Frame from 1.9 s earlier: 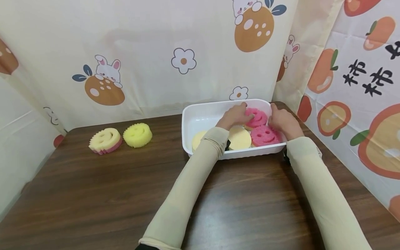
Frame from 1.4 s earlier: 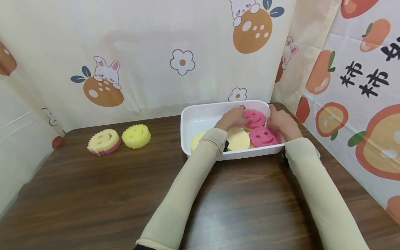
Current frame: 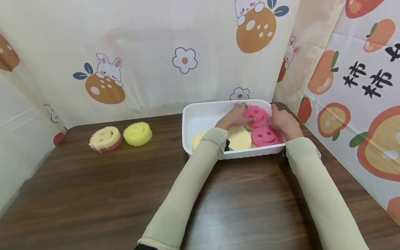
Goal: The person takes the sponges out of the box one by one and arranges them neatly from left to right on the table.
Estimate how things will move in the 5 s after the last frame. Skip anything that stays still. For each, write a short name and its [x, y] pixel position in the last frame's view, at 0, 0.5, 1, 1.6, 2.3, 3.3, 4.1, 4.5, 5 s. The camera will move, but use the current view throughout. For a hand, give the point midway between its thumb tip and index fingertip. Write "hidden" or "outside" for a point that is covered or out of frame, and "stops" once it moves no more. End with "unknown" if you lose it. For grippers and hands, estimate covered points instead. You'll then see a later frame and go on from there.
pink smiley sponge with yellow underside: [256, 117] [256, 117] [256, 116] [257, 116] [253, 113] [239, 107] [223, 104] [219, 102] [210, 98]
left hand: [252, 113] [253, 111] [252, 110] [252, 109] [249, 105] [234, 97] [218, 94] [214, 91] [207, 86]

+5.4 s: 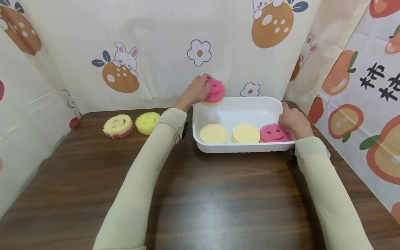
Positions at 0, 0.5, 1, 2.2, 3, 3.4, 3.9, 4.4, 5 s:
pink smiley sponge with yellow underside: [212, 92] [201, 90] [191, 94] [180, 107] [179, 116] [179, 119] stops
left hand: [210, 80] [196, 79] [186, 81] [174, 95] [175, 104] [177, 108] [177, 110] [177, 110] [176, 103]

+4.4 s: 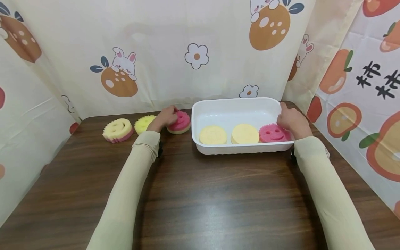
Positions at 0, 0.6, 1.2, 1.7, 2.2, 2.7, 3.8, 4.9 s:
left hand: [176, 113] [175, 106] [178, 102] [183, 102] [189, 102] [194, 103] [212, 109] [222, 120]

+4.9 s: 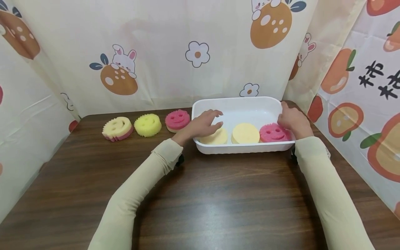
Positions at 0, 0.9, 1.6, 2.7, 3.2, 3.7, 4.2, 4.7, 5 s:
left hand: [223, 119] [222, 124] [222, 127] [222, 130] [221, 129] [221, 128] [221, 127] stops

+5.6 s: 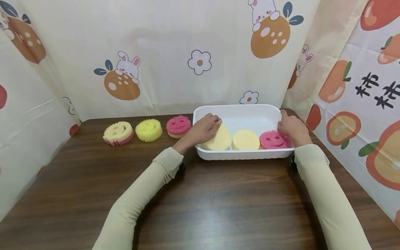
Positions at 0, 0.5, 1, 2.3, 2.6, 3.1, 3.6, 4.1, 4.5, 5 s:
plain pale yellow round sponge: [217, 137] [217, 134] [214, 127] [194, 127] [190, 126] [183, 125] [175, 126] [165, 130] [156, 134] [147, 138]
left hand: [221, 123] [219, 118] [213, 111] [192, 110] [187, 109] [180, 108] [172, 110] [160, 113] [151, 117] [141, 120]

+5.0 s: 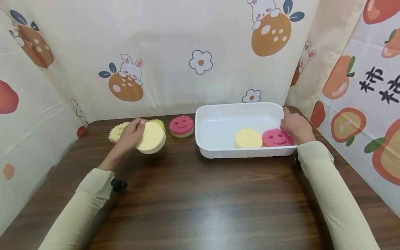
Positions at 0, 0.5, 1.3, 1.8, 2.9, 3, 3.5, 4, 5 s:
plain pale yellow round sponge: [150, 138] [141, 142] [128, 148] [122, 153] [116, 157] stops
left hand: [144, 121] [135, 126] [122, 132] [116, 136] [109, 142] [110, 142] [112, 145] [112, 146] [112, 139]

